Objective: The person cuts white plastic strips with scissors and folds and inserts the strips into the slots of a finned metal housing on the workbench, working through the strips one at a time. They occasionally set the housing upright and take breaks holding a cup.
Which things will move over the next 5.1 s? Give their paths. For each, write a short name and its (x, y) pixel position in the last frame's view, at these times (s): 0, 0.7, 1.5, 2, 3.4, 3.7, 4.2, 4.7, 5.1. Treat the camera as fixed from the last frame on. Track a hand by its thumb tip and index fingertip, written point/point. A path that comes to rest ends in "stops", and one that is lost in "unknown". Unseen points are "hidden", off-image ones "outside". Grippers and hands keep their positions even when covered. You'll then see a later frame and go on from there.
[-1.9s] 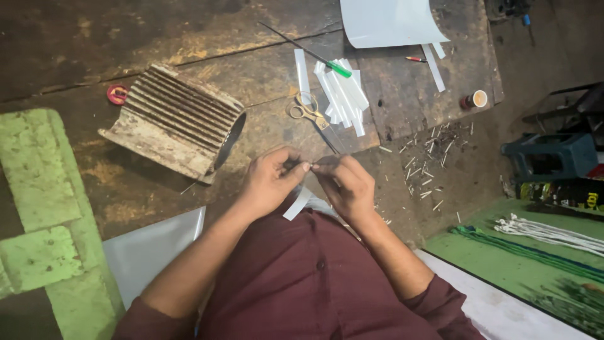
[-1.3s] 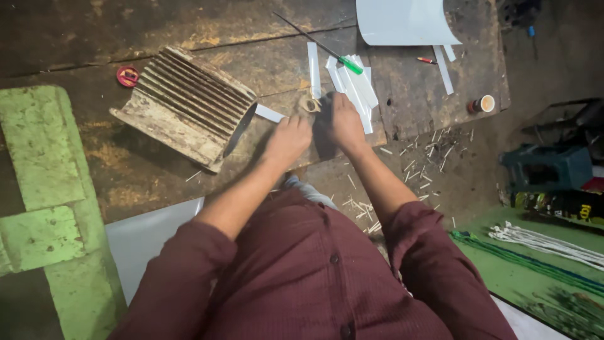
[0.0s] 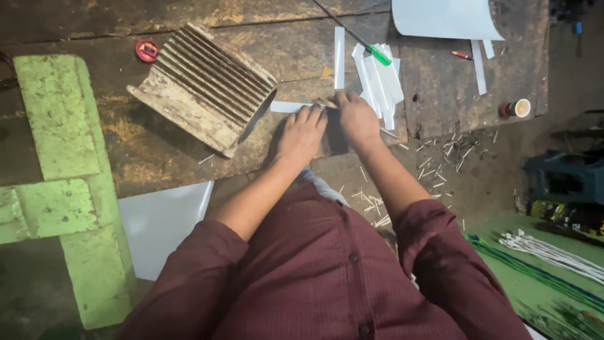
brass-handled scissors: (332, 105) (375, 128) (373, 132) (339, 124) (349, 116) stops
white plastic strip: (293, 108) (347, 118) (349, 121) (295, 116) (273, 150) (243, 127) (245, 135) (249, 135) (255, 136)
left hand: (317, 128)/(326, 104) (336, 134)/(326, 116) (349, 120)/(345, 111) (320, 141)/(325, 123) (262, 153)/(262, 146) (231, 175)/(228, 168) (216, 183)/(216, 178) (213, 177)/(213, 172) (148, 132)/(149, 129)
right hand: (338, 102)/(332, 84) (349, 122)/(353, 119) (349, 122)/(355, 121) (327, 118)/(337, 105) (279, 158)/(277, 138) (237, 123)/(235, 117) (242, 121)/(242, 115) (244, 139)/(251, 130) (251, 139)/(255, 133)

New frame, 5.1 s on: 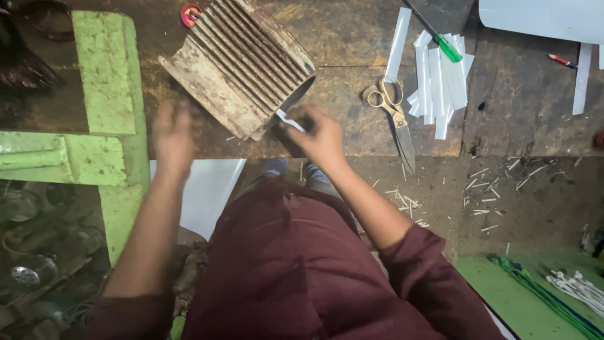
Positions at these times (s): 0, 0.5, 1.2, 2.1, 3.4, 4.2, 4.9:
finned metal motor housing: (241, 68) (242, 68) (241, 71) (240, 68) (277, 23) outside (295, 7)
white plastic strip: hidden hidden hidden hidden hidden (430, 114) (340, 148)
left hand: (186, 101)/(188, 97) (162, 18)/(204, 29) (171, 28)/(189, 29) (166, 94)/(144, 72) outside (301, 23)/(293, 19) (280, 28)/(270, 41)
right hand: (285, 124)/(290, 117) (285, 122)/(287, 118) (274, 110)/(294, 105) (421, 101)/(429, 88) (451, 141)/(453, 129) (463, 123)/(476, 123) (377, 156)/(380, 148)

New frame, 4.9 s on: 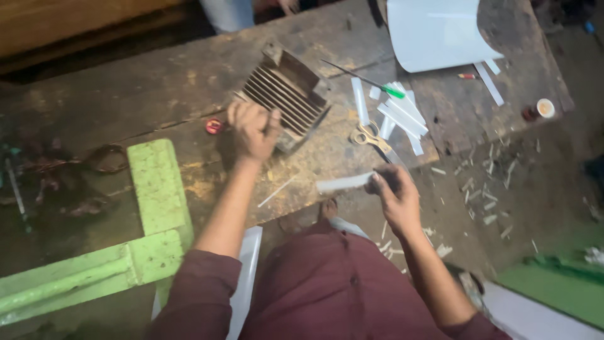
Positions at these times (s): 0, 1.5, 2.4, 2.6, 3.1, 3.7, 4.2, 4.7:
white plastic strip: (345, 183) (352, 167) (369, 164) (360, 169) (340, 180) (358, 190) (368, 183) (367, 153)
left hand: (279, 113)/(271, 125) (344, 170)/(343, 161) (366, 167)/(356, 163) (355, 172)/(347, 167) (343, 184)/(327, 170) (351, 190)/(353, 181) (361, 191)/(357, 182) (359, 154)/(354, 148)
right hand: (375, 178)/(375, 172) (366, 175)/(361, 161) (374, 163)/(370, 155) (367, 174)/(363, 165) (365, 174)/(361, 164) (367, 198)/(367, 187) (371, 187)/(371, 181) (368, 157)/(373, 148)

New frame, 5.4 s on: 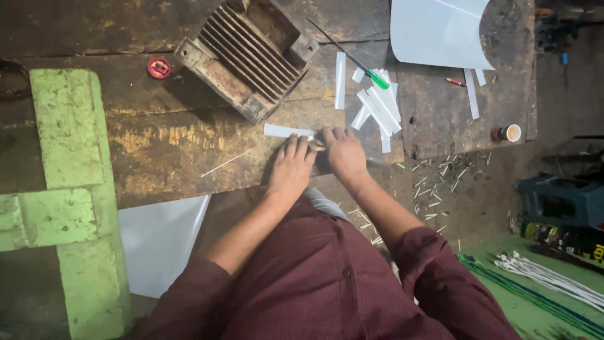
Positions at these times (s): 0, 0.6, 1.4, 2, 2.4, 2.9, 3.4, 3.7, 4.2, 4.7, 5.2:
brass-handled scissors: (322, 144) (330, 129) (330, 123) (366, 143) (373, 153) (340, 141) (334, 134) (344, 127) stops
white plastic strip: (289, 132) (291, 134) (289, 133) (333, 156) (341, 141) (290, 134) (290, 134) (274, 137) (320, 124) (294, 143) (283, 99)
left hand: (307, 161)/(314, 140) (312, 154)/(319, 133) (315, 147)/(319, 131) (334, 193)/(339, 186) (333, 145)/(329, 138) (313, 158)/(319, 138) (312, 159)/(315, 141) (309, 148)/(321, 138) (315, 170)/(300, 152) (282, 144)/(281, 144) (249, 152)/(247, 151)
right hand: (324, 136)/(320, 117) (322, 128)/(330, 124) (329, 120)/(324, 104) (336, 139)/(337, 135) (344, 146)/(346, 141) (330, 136)/(334, 124) (329, 132)/(327, 115) (340, 126)/(351, 107) (318, 132)/(313, 116) (296, 153)/(299, 132) (279, 98)/(286, 89)

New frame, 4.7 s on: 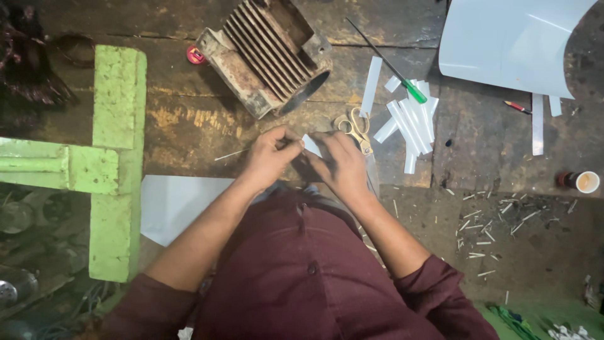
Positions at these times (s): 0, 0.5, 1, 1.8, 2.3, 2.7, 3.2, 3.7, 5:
white plastic strip: (311, 145) (310, 99) (312, 100) (314, 101) (313, 100) hidden hidden hidden hidden
paper cup of tea: (579, 180) (579, 180) (579, 180) (579, 180) (579, 180) (579, 180) (579, 180) (579, 180) outside
left hand: (301, 145)/(301, 145) (270, 146)/(271, 145) (259, 157)/(260, 154) (257, 158)/(258, 154) (258, 158)/(259, 155) (256, 159)/(257, 155) (255, 164)/(255, 161) (261, 167)/(265, 162) (248, 176)/(252, 173)
right hand: (310, 157)/(315, 136) (306, 98)/(315, 89) (308, 91)/(313, 84) (313, 114)/(321, 103) (311, 106)/(317, 96) (307, 103)/(315, 91) (305, 96)/(311, 86) (309, 110)/(312, 93) (595, 171)/outside

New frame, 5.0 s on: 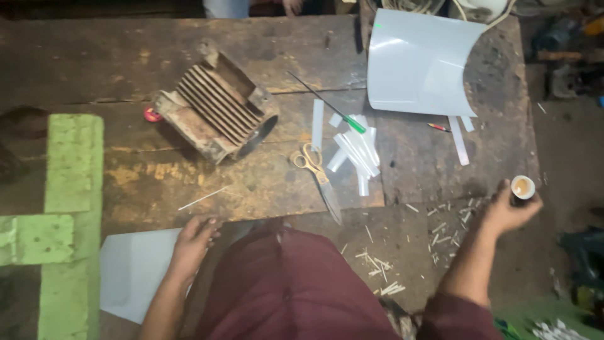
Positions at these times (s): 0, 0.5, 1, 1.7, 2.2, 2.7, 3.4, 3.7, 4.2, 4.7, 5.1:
paper cup of tea: (521, 190) (461, 226) hidden hidden hidden hidden outside outside hidden hidden hidden
left hand: (213, 222)/(217, 219) (225, 212)/(229, 209) (210, 225)/(215, 223) (210, 225)/(215, 221) (209, 224)/(215, 220) (212, 226)/(218, 222) (217, 211)/(218, 205) (232, 211)/(233, 206) (254, 222)/(254, 216) (259, 227)/(258, 221) (261, 223)/(260, 217)
right hand: (509, 173)/(540, 179) (437, 220)/(483, 199) outside outside outside outside/(322, 327) (377, 338)/(391, 299) (445, 339)/(454, 307) (469, 319)/(473, 293) (492, 294)/(499, 270) (494, 286)/(503, 259)

